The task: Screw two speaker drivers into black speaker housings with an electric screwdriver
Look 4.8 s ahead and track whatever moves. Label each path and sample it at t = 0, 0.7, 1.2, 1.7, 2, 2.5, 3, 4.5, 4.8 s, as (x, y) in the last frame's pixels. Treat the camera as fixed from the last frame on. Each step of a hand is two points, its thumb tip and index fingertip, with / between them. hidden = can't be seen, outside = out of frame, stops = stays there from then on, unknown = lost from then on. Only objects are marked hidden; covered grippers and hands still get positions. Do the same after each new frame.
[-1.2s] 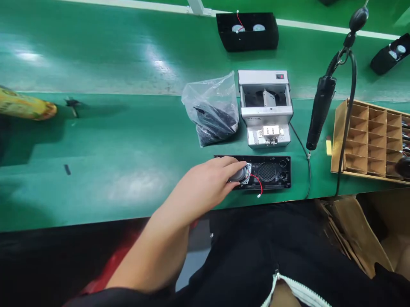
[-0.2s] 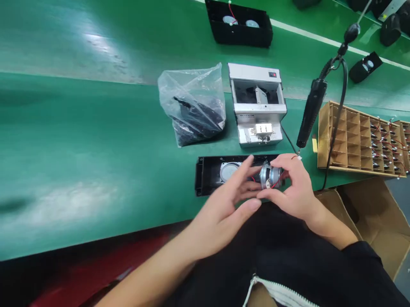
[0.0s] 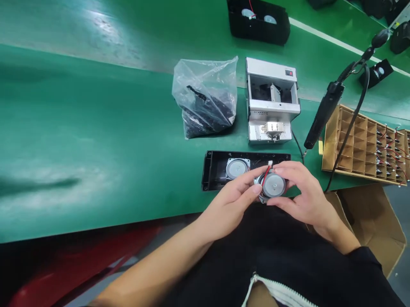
round silver speaker driver with red wire: (272, 184) (268, 170) (266, 169) (266, 171) (266, 170) (265, 171) stops
left hand: (266, 182)/(273, 167) (235, 176)/(239, 175) (236, 173)/(238, 178) (237, 171)/(239, 176) (237, 172)/(238, 176) (237, 174)/(240, 175) (234, 175)/(239, 173) (234, 175)/(239, 170) (233, 174)/(239, 168)
right hand: (265, 203)/(267, 175) (269, 177)/(264, 174) (267, 175)/(263, 175) (263, 177)/(263, 178) (263, 179)/(262, 171) (263, 178)/(264, 173) (261, 180)/(263, 172) (268, 176)/(260, 171) (274, 173)/(269, 167)

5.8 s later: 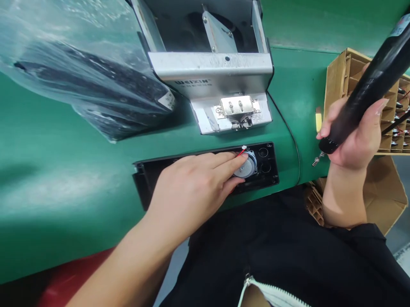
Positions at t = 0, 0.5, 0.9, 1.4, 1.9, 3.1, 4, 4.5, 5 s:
black electric screwdriver: (368, 89) (358, 109) (369, 102) (371, 119) (370, 119) hidden hidden hidden hidden
left hand: (234, 170)/(245, 160) (237, 171)/(245, 159) (234, 171)/(244, 160) (234, 170)/(245, 158) (234, 171)/(244, 160) (237, 173)/(250, 160) (242, 171)/(255, 158) (245, 172)/(250, 159) (250, 178)/(260, 178)
right hand: (363, 111)/(315, 88) (397, 101)/(359, 75) (405, 105)/(370, 73) outside/(368, 78) (403, 126)/(366, 87) unknown

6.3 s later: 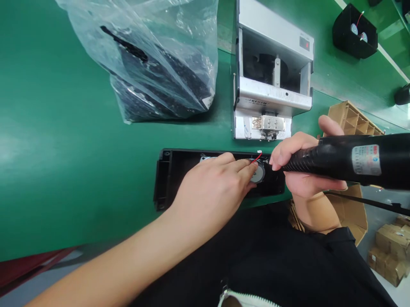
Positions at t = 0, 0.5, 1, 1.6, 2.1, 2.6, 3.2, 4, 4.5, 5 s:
black electric screwdriver: hidden hidden hidden (369, 88) (369, 85) (369, 200) (343, 197) (345, 246) (372, 210) (363, 118)
left hand: (249, 178)/(253, 173) (249, 175)/(249, 175) (248, 178)/(252, 174) (249, 178)/(253, 172) (250, 178)/(253, 170) (248, 177)/(252, 170) (248, 177)/(249, 173) (251, 178)/(254, 172) (254, 176)/(256, 169) (248, 198)/(255, 186)

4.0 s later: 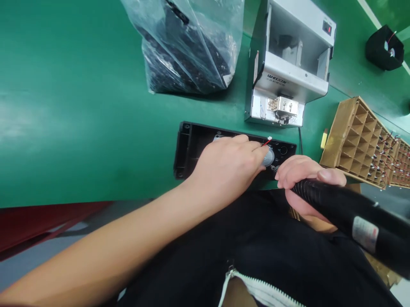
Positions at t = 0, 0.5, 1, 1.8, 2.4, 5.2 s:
black electric screwdriver: (351, 215) (381, 178) (378, 94) (334, 141) (317, 134) (281, 153)
left hand: (258, 162)/(260, 156) (261, 159)/(264, 154) (255, 178)/(262, 168) (245, 176)/(258, 173) (244, 180)/(256, 174) (257, 196)/(262, 182)
right hand: (305, 217)/(322, 197) (381, 207)/(350, 129) (367, 118)/(313, 34) unknown

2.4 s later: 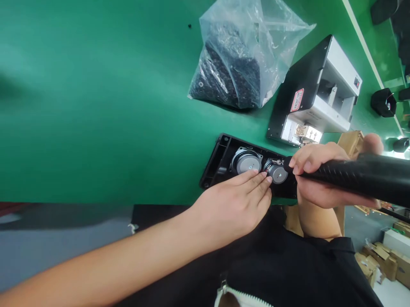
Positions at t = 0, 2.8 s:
black electric screwdriver: (359, 177) (328, 186)
left hand: (263, 195)/(270, 190) (267, 212)/(273, 198)
right hand: (387, 232)/(371, 143) (279, 219)/(263, 187)

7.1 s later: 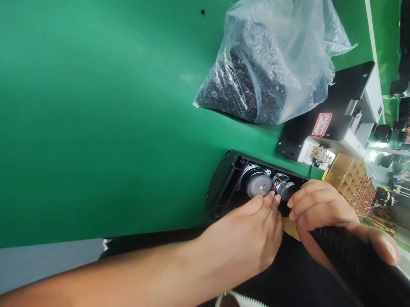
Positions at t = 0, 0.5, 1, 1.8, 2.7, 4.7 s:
black electric screwdriver: (357, 260) (367, 252) (371, 244) outside (401, 279) hidden
left hand: (273, 225)/(279, 213) (274, 221)/(280, 208) (274, 221)/(278, 208) (258, 195)/(268, 201) (263, 216)/(270, 207) (254, 203)/(258, 200)
right hand: (361, 265)/(316, 252) (357, 219)/(305, 227) (344, 218)/(318, 223) outside (354, 291)/outside unknown

